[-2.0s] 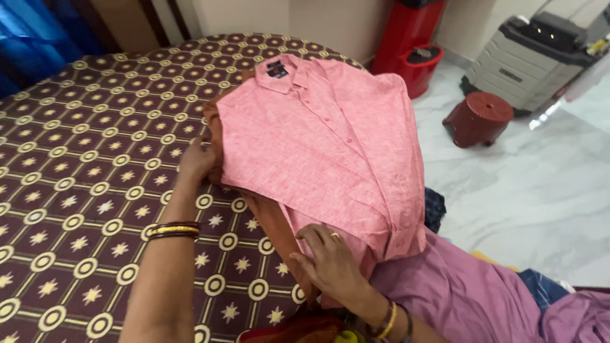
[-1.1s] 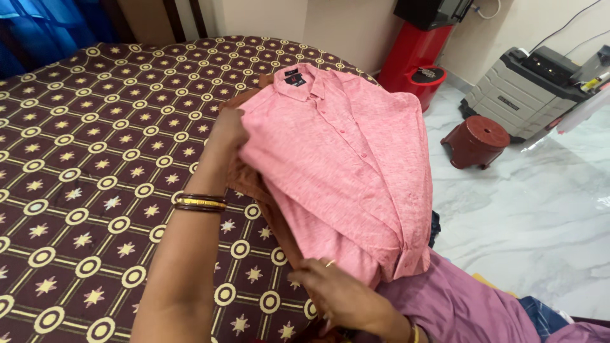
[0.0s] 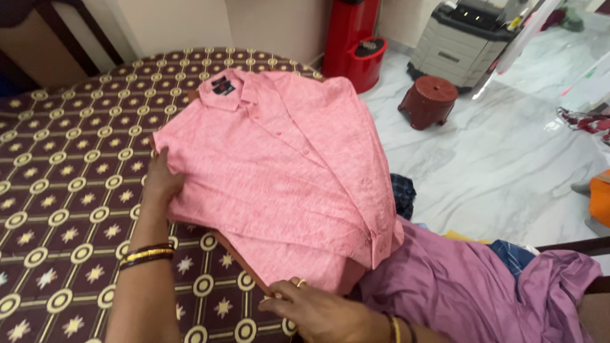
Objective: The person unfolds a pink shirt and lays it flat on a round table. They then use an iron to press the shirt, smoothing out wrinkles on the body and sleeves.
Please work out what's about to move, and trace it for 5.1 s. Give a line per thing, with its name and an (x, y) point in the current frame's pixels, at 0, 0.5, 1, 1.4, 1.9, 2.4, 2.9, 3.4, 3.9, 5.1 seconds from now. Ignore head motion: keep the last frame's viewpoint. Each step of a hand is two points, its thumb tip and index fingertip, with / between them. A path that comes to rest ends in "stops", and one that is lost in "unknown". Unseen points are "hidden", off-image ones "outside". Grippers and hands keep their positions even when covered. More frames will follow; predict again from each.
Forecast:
light pink shirt: (281, 176) (284, 195) (275, 193) (268, 197) (300, 217) (282, 209) (289, 204) stops
mauve long-sleeved shirt: (457, 291) (457, 291) (457, 291) (457, 291) (457, 291) (457, 291) outside outside outside outside
left hand: (183, 175)/(165, 148) (263, 265)/(257, 226) (261, 287)/(257, 236) (263, 293)/(275, 254) (260, 291)/(269, 272) (243, 289)/(245, 276) (276, 307)/(283, 285) outside outside/(410, 324) outside
right hand: (304, 328)/(266, 306) (391, 243)/(392, 232) (343, 237)/(342, 228) (384, 213)/(384, 206) outside/(318, 341) outside (504, 328)/(526, 315) (494, 331)/(499, 337) (444, 306)/(437, 299) outside

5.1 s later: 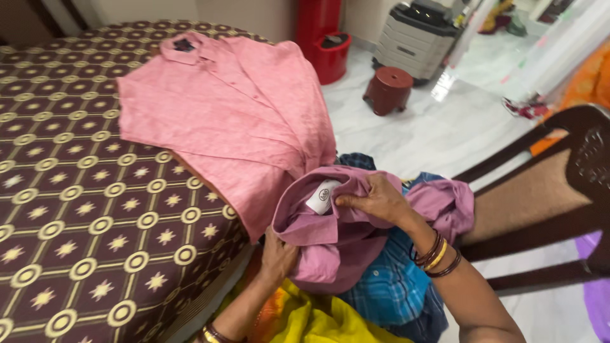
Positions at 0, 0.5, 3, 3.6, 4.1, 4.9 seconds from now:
mauve long-sleeved shirt: (338, 233) (226, 282) outside outside outside outside
left hand: (304, 226)/(295, 206) (198, 221)/(169, 198) unknown
right hand: (339, 204)/(337, 188) (249, 177)/(261, 159) outside outside outside outside

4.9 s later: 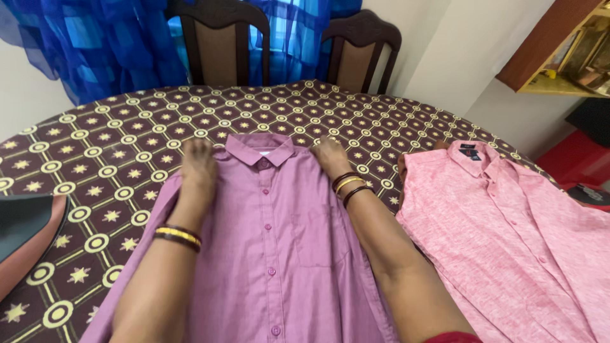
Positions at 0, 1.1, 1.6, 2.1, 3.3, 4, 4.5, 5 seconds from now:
mauve long-sleeved shirt: (269, 243) (272, 247) (280, 270) (294, 289) (288, 261) (289, 286) (298, 333) (296, 336)
left hand: (191, 185)/(203, 160) (262, 182)/(253, 162) (280, 207)/(276, 188) (363, 283)/(355, 241) (370, 300)/(362, 252) (354, 279)/(350, 243) (340, 281)/(342, 252) (324, 304)/(323, 272)
right hand: (312, 150)/(318, 148) (291, 174)/(291, 153) (461, 342)/(462, 320) outside/(487, 334) (390, 122)/(377, 107) outside outside outside

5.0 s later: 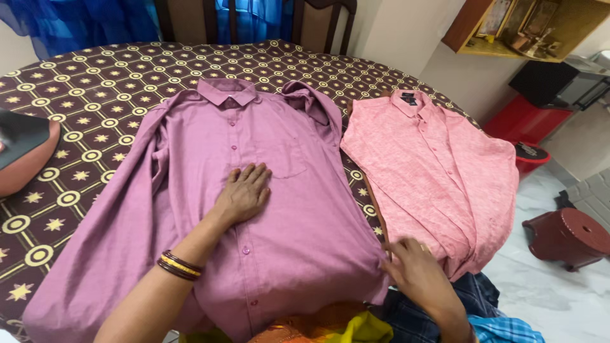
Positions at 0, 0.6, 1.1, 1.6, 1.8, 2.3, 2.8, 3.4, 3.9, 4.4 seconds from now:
mauve long-sleeved shirt: (243, 205) (244, 200) (247, 209) (244, 198) (242, 194) (240, 186) (237, 178) (238, 184) stops
left hand: (266, 190)/(267, 171) (264, 192)/(263, 171) (247, 215)/(246, 191) (119, 227)/(85, 186) (95, 229)/(105, 190) (47, 116)/(42, 95) (148, 95)/(143, 74) (161, 166)/(128, 136) (103, 158)/(101, 160) (102, 156)/(92, 148)
right hand: (383, 265)/(382, 246) (308, 156)/(314, 148) (203, 161)/(197, 150) (176, 166)/(182, 143) (173, 161)/(179, 141) (171, 165)/(173, 131) (157, 134)/(161, 106) (164, 73)/(160, 57) (85, 48)/(84, 33) (123, 113)/(125, 107)

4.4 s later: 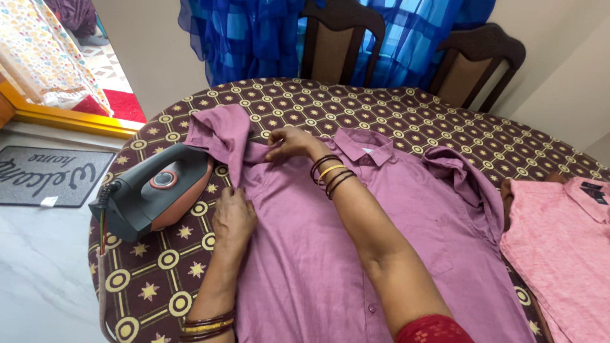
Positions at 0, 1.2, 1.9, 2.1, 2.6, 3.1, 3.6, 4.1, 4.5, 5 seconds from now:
mauve long-sleeved shirt: (367, 257) (362, 256) (372, 290) (372, 295) (371, 303) (368, 295) (367, 268) stops
grey and coral iron: (159, 191) (159, 191) (159, 191) (159, 191) (159, 191) (159, 191) (176, 187) (173, 178) (166, 188) (194, 234)
left hand: (248, 201)/(241, 190) (247, 211)/(236, 177) outside/(262, 287) outside/(228, 327) outside outside (198, 183)/(170, 160) (179, 162)/(156, 150) (166, 172)/(143, 163) (194, 211)/(172, 196)
right hand: (272, 156)/(274, 150) (296, 166)/(314, 146) (292, 244)/(290, 212) (293, 252)/(290, 218) (270, 314)/(260, 260) (244, 308)/(229, 269) (215, 302)/(228, 248) outside outside (316, 277)/(308, 248)

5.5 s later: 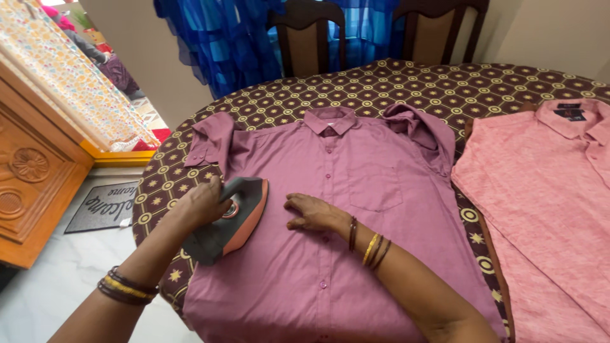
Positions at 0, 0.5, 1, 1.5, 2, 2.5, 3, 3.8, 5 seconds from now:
mauve long-sleeved shirt: (326, 229) (326, 229) (326, 229) (329, 208) stops
grey and coral iron: (229, 217) (240, 201) (254, 176) (254, 169) (254, 169) (254, 169) (252, 184) (261, 155) (281, 158)
left hand: (232, 200)/(216, 189) (245, 174)/(229, 175) (257, 151)/(245, 153) (237, 147)/(239, 132) (231, 142)/(231, 139) (241, 128)/(239, 124) (252, 168)/(243, 148) (257, 140)/(260, 135) (286, 139)/(285, 123)
right hand: (290, 226)/(287, 206) (289, 227)/(295, 208) (292, 226)/(300, 208) (292, 225)/(291, 202) (293, 226)/(288, 202) (293, 224)/(288, 203) (296, 229)/(295, 211) (296, 229)/(295, 212) (339, 166)/(340, 159)

